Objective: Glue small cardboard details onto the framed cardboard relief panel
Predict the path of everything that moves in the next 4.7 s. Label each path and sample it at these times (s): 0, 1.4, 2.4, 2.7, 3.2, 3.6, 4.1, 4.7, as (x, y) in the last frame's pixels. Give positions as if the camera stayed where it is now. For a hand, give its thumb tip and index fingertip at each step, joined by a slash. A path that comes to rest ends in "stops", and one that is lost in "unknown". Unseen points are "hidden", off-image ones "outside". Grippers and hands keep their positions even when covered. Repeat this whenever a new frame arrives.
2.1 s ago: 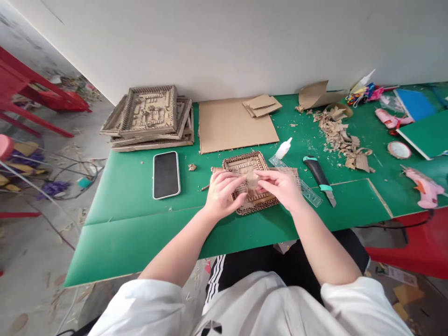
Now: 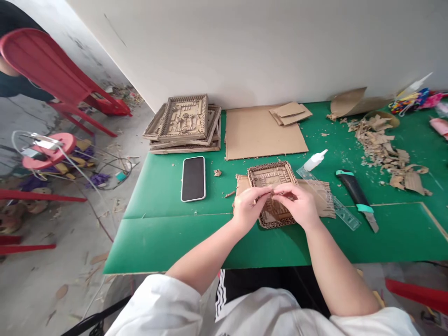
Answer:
small crumpled cardboard scrap: (272, 193) (275, 197) (313, 177) (332, 171) stops
thin rolled cardboard strip: (230, 194) (230, 194) (241, 192) (244, 192) (268, 194) (270, 197) stops
left hand: (270, 194)/(274, 191) (276, 197)/(269, 196) (230, 194)/(231, 194) (248, 192)/(250, 192) (266, 196)/(261, 188) (271, 199)/(261, 190) (268, 194)/(258, 190) (272, 199)/(269, 194)
right hand: (272, 195)/(273, 194) (270, 200)/(275, 200) (317, 172)/(320, 173) (341, 172)/(353, 155) (274, 199)/(269, 194) (273, 203)/(267, 195) (273, 203)/(268, 199) (274, 200)/(272, 203)

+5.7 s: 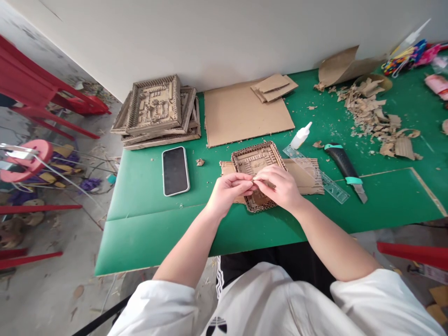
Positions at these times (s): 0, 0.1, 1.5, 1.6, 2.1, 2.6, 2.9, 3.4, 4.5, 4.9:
thin rolled cardboard strip: (253, 181) (253, 181) (251, 186) (251, 187) (253, 193) (256, 183) (253, 183) (253, 184) (252, 187) (252, 187)
left hand: (255, 183)/(251, 179) (254, 183)/(252, 180) (253, 183)/(238, 160) (255, 187)/(239, 158) (237, 174)/(245, 162) (257, 186)/(257, 182) (252, 183)/(250, 174) (252, 183)/(242, 163) (252, 183)/(246, 165) (253, 184)/(247, 166)
right hand: (258, 182)/(255, 182) (258, 181)/(256, 183) (253, 197)/(251, 184) (258, 188)/(250, 182) (256, 190)/(254, 190) (260, 182)/(257, 181) (257, 186)/(255, 184) (258, 185)/(251, 184) (258, 188)/(252, 187) (257, 189)/(253, 189)

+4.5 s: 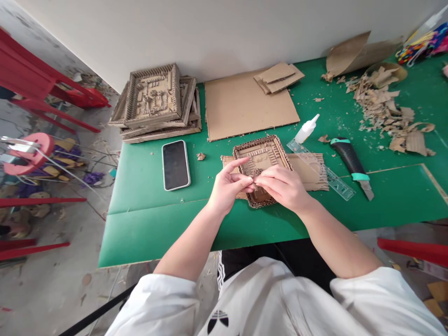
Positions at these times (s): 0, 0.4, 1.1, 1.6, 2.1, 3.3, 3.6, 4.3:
left hand: (255, 178)/(248, 159) (255, 180)/(250, 161) (255, 179)/(251, 163) (258, 183)/(254, 179) (258, 187)/(253, 178) (252, 180)/(252, 174) (254, 178)/(252, 171) (257, 183)/(260, 172)
right hand: (260, 183)/(254, 182) (260, 185)/(255, 184) (260, 186)/(256, 186) (261, 184)/(260, 186) (261, 184)/(261, 187) (300, 151)/(294, 139) (262, 178)/(258, 176) (259, 181)/(255, 177)

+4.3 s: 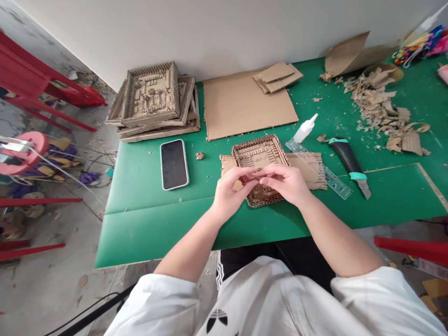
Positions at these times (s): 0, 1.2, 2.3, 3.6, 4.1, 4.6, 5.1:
left hand: (256, 182)/(259, 171) (252, 182)/(257, 169) (256, 180)/(249, 167) (255, 182)/(248, 165) (257, 183)/(251, 164) (259, 183)/(251, 167) (257, 183)/(246, 165)
right hand: (258, 180)/(254, 176) (255, 182)/(254, 180) (254, 181)/(255, 181) (255, 183)/(257, 182) (253, 188)/(252, 182) (254, 184)/(254, 183) (259, 182)/(254, 184)

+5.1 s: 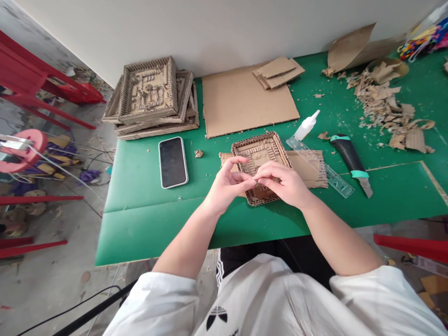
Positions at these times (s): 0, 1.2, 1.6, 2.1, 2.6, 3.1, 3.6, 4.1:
left hand: (257, 182)/(246, 163) (254, 177)/(244, 169) (255, 176)/(247, 174) (256, 177)/(252, 173) (257, 178)/(253, 175) (253, 178)/(251, 176) (256, 178)/(254, 175) (256, 178)/(246, 172)
right hand: (259, 180)/(253, 183) (280, 156)/(277, 150) (257, 181)/(248, 175) (262, 176)/(253, 170) (259, 177)/(254, 173) (257, 179)/(254, 177) (258, 179)/(259, 177) (256, 181)/(249, 176)

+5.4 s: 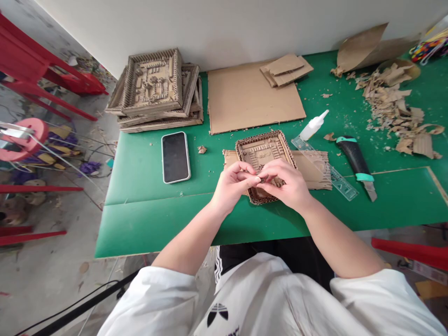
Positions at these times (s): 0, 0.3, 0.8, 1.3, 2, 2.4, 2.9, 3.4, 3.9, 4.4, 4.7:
right hand: (258, 185)/(258, 179) (263, 181)/(262, 177) (262, 179)/(259, 175) (260, 180)/(257, 178) (265, 176)/(262, 169) (260, 181)/(257, 174) (261, 179)/(259, 174) (264, 178)/(260, 172) (262, 182)/(261, 176) (260, 182)/(262, 177) (259, 185)/(260, 173)

